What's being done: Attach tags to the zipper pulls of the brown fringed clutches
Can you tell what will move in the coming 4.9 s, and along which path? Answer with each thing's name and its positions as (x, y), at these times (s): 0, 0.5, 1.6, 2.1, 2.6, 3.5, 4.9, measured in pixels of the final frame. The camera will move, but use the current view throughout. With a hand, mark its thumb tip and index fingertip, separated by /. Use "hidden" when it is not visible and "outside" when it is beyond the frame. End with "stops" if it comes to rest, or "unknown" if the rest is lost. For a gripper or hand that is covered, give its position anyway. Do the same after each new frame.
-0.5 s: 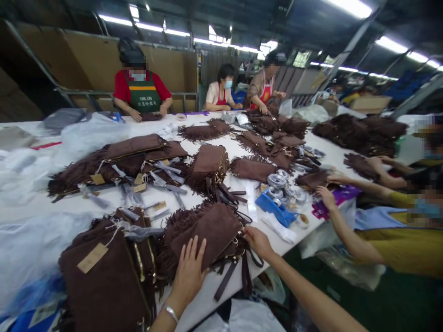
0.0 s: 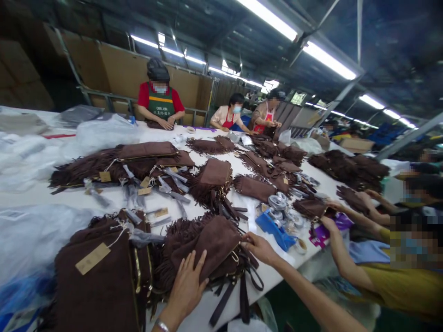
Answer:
brown fringed clutch: (204, 244) (198, 243) (198, 243) (198, 243) (198, 243) (198, 243) (184, 269)
kraft paper hang tag with string: hidden hidden hidden hidden (299, 225) (291, 219) hidden
left hand: (204, 279)/(205, 253) (225, 264)/(227, 241) unknown
right hand: (245, 245)/(243, 242) (250, 251)/(249, 252) (308, 235)/(304, 232) (303, 226)/(301, 229) (307, 224)/(306, 228) (296, 219)/(296, 221) (256, 242)/(255, 246)

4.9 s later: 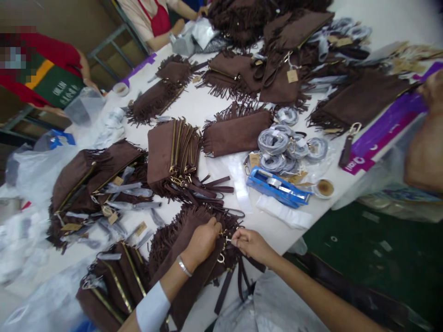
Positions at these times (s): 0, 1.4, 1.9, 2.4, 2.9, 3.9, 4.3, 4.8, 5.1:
brown fringed clutch: (187, 263) (184, 251) (183, 253) (183, 252) (183, 252) (182, 258) (180, 254) stops
kraft paper hang tag with string: hidden (242, 225) (242, 226) (243, 223) hidden hidden (232, 232) (234, 241) (226, 235)
left hand: (214, 234)/(221, 236) (213, 234)/(221, 229) (214, 239)/(219, 233) (212, 222)/(215, 229) (222, 228)/(221, 228) (219, 225)/(220, 229) (216, 223)/(218, 231) (224, 231)/(224, 220) (229, 239)/(230, 231)
right hand: (234, 241)/(235, 243) (226, 232)/(222, 233) (225, 232)/(220, 233) (229, 231)/(224, 227) (222, 225)/(224, 228) (227, 223)/(226, 225) (234, 230)/(228, 223) (230, 227)/(226, 230) (222, 230)/(225, 235)

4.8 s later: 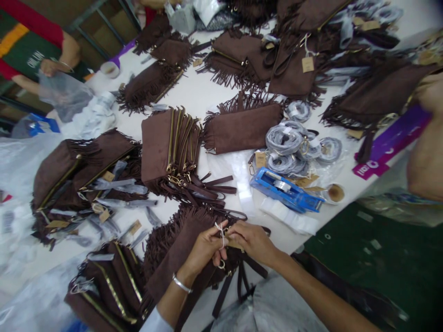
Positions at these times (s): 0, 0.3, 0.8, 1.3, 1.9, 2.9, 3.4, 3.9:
brown fringed clutch: (179, 263) (179, 263) (179, 263) (185, 269) (176, 285) outside outside outside
kraft paper hang tag with string: (234, 243) (226, 237) (215, 227) hidden hidden (117, 262) stops
left hand: (227, 239)/(225, 224) (231, 247)/(233, 237) (216, 234)/(216, 237) (190, 257)/(191, 241) (183, 277)/(175, 256) (71, 331)/(70, 320) (185, 304)/(182, 283) (200, 261)/(203, 246)
right hand: (233, 235)/(229, 237) (225, 238)/(228, 243) (238, 236)/(241, 243) (224, 250)/(225, 246) (195, 268)/(193, 242) (187, 286)/(185, 280) (205, 261)/(208, 257) (229, 231)/(230, 225)

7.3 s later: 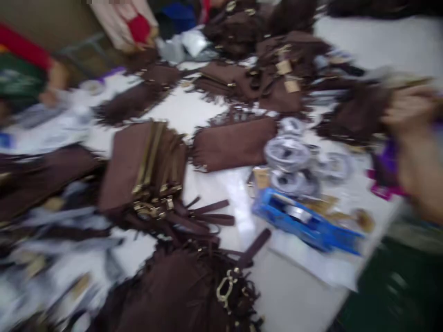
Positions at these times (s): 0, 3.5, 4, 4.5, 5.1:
kraft paper hang tag with string: hidden hidden hidden (171, 300) (169, 321)

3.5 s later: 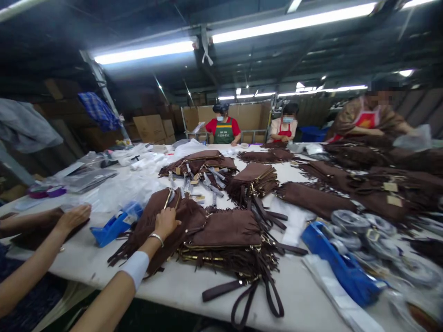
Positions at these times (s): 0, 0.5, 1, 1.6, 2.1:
brown fringed clutch: (176, 226) (184, 200) (227, 226) (227, 226) (227, 230)
left hand: (178, 219)/(176, 213) (193, 194)/(192, 190) (231, 246)/(237, 238) (215, 235)/(217, 220) (209, 225)/(203, 217)

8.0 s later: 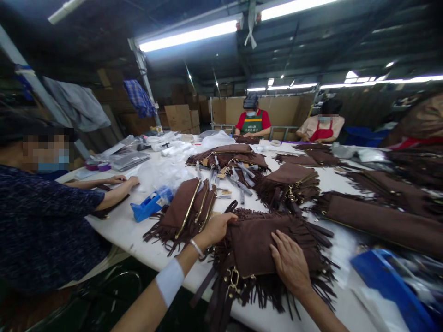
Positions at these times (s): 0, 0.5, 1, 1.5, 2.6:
left hand: (228, 225)/(237, 224) (218, 223)/(221, 224) (203, 240)/(204, 239) (225, 251)/(228, 255) unknown
right hand: (274, 250)/(273, 235) (274, 250)/(274, 235) (276, 251)/(274, 235) (272, 269)/(258, 248) (280, 263)/(261, 244)

